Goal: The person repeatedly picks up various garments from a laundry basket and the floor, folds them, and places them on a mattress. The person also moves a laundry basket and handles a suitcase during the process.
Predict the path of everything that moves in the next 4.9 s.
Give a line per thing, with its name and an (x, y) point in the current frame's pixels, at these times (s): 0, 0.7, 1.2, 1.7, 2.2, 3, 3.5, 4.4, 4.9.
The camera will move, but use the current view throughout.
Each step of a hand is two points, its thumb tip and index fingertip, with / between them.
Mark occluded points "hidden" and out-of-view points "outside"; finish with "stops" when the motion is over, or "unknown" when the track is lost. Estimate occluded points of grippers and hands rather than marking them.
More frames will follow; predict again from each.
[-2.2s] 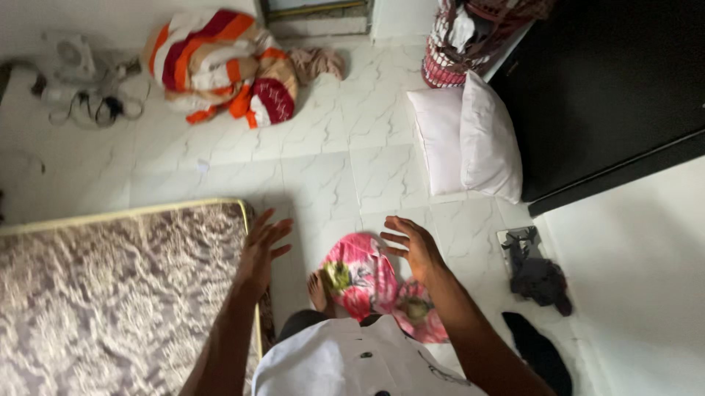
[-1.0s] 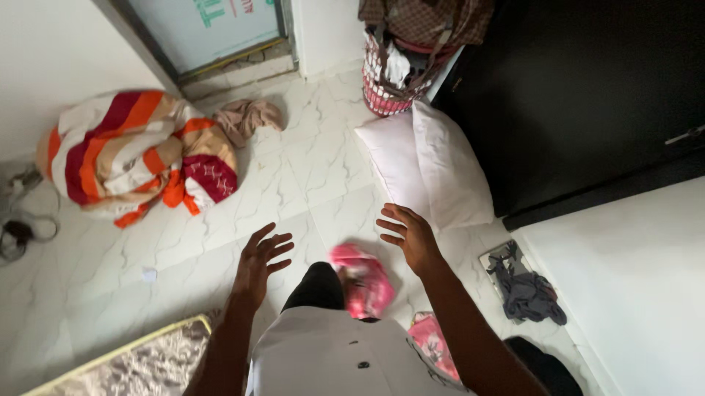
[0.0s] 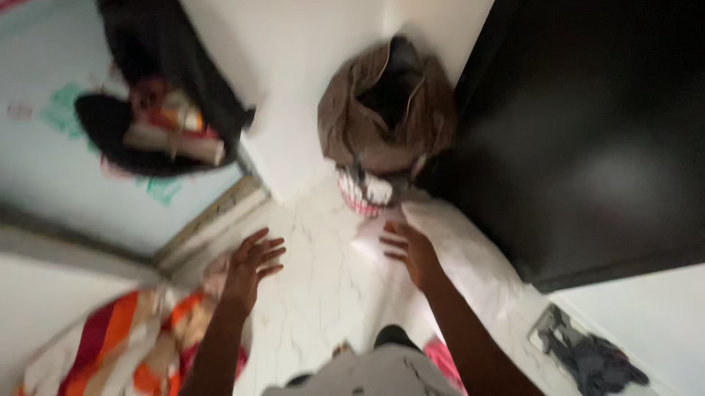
dark green-black garment: (391, 97) (391, 97) (391, 97) (376, 109) (423, 111) (458, 180) (451, 310) outside outside
left hand: (262, 246)/(268, 232) (284, 117)/(291, 115) (313, 88)/(321, 91) (318, 76)/(322, 78) (344, 70)/(349, 79) (429, 137)/(443, 167) (408, 230)/(423, 219) outside outside
right hand: (402, 227)/(391, 225) (377, 141)/(375, 146) (356, 129)/(374, 115) (382, 115)/(401, 100) (411, 128)/(435, 120) (406, 211)/(425, 214) (449, 334)/(467, 351) outside outside

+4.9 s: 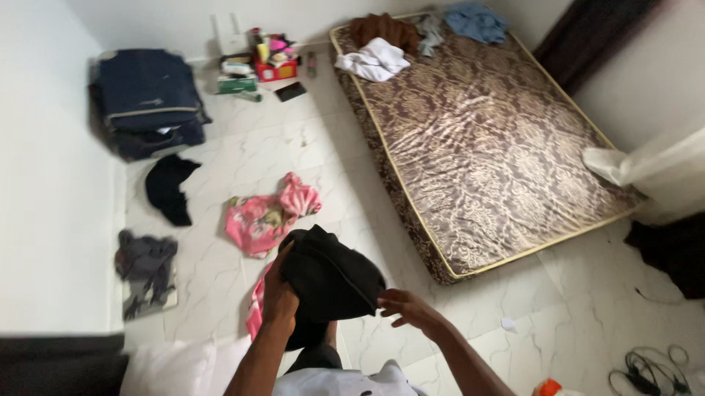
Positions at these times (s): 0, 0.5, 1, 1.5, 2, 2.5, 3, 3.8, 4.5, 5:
dark green-black garment: (328, 277) (353, 178) (391, 127) (400, 59) (398, 12) (412, 18) (432, 4) outside (490, 27) (490, 27)
left hand: (300, 271)/(295, 247) (326, 148)/(329, 135) (374, 92)/(372, 83) (398, 17)/(400, 7) outside outside outside outside outside outside
right hand: (382, 307)/(381, 299) (406, 194)/(396, 203) (438, 142)/(423, 156) (414, 71)/(397, 88) (407, 43)/(394, 48) (437, 14)/(431, 11) outside/(431, 5) outside outside outside

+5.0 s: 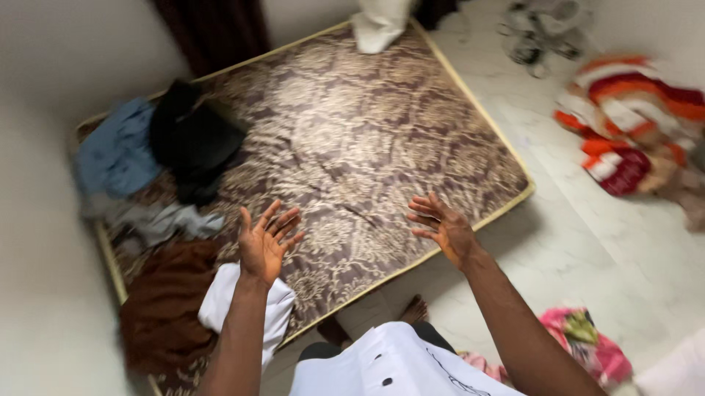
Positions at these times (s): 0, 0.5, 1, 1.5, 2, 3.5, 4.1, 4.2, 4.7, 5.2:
left hand: (241, 209)/(279, 202) (429, 175)/(450, 186) (629, 194)/(626, 213) outside outside outside outside outside outside outside
right hand: (437, 194)/(415, 198) (640, 241)/(593, 234) outside outside outside outside outside outside outside outside

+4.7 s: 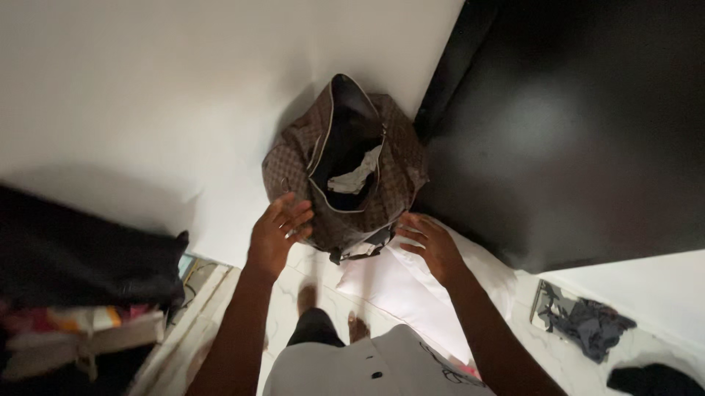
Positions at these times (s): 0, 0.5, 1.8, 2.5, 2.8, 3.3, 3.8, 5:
black garment with pale grey cloth: (347, 165) (378, 184) (515, 328) outside outside outside outside outside
left hand: (276, 205)/(292, 197) (389, 182)/(381, 172) outside (455, 375)/(465, 358) outside outside outside outside
right hand: (418, 220)/(406, 218) (449, 244)/(434, 240) (582, 377)/(573, 347) outside outside outside outside outside

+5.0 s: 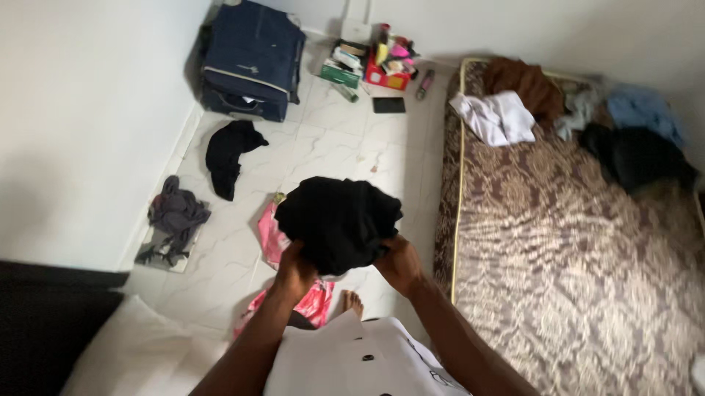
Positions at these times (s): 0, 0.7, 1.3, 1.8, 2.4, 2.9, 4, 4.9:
black garment with pale grey cloth: (337, 223) (284, 199) (231, 129) (172, 202) stops
left hand: (299, 230)/(318, 224) (262, 202)/(260, 191) (171, 113)/(159, 116) (209, 251)/(194, 255) (210, 296)/(188, 314) outside outside outside
right hand: (385, 233)/(372, 225) (336, 161)/(333, 150) (267, 98)/(269, 84) (279, 89)/(276, 101) (205, 152)/(204, 167) (126, 312)/(130, 323) outside outside

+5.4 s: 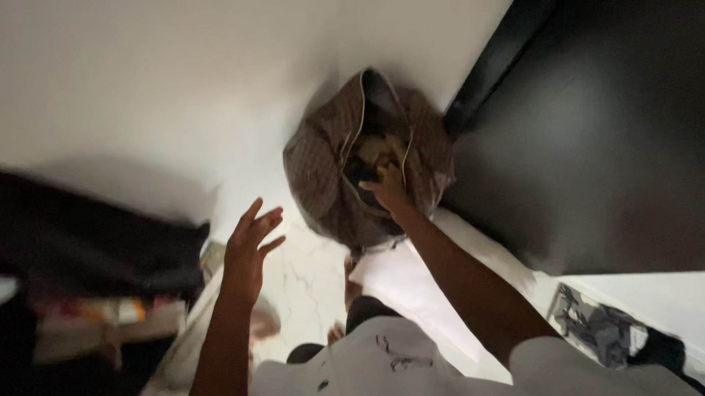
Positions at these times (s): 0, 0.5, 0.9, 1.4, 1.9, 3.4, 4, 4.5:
tan garment: (380, 151) (366, 168) (383, 206) (444, 240) (509, 339) outside outside hidden
left hand: (263, 220)/(262, 203) (275, 215)/(278, 201) (379, 262)/(361, 214) (407, 226)/(407, 211) (499, 286)/(503, 295) outside outside outside
right hand: (360, 183)/(379, 169) (369, 168)/(372, 176) (402, 209)/(375, 216) (530, 241)/(511, 242) (569, 383)/(545, 359) outside unknown

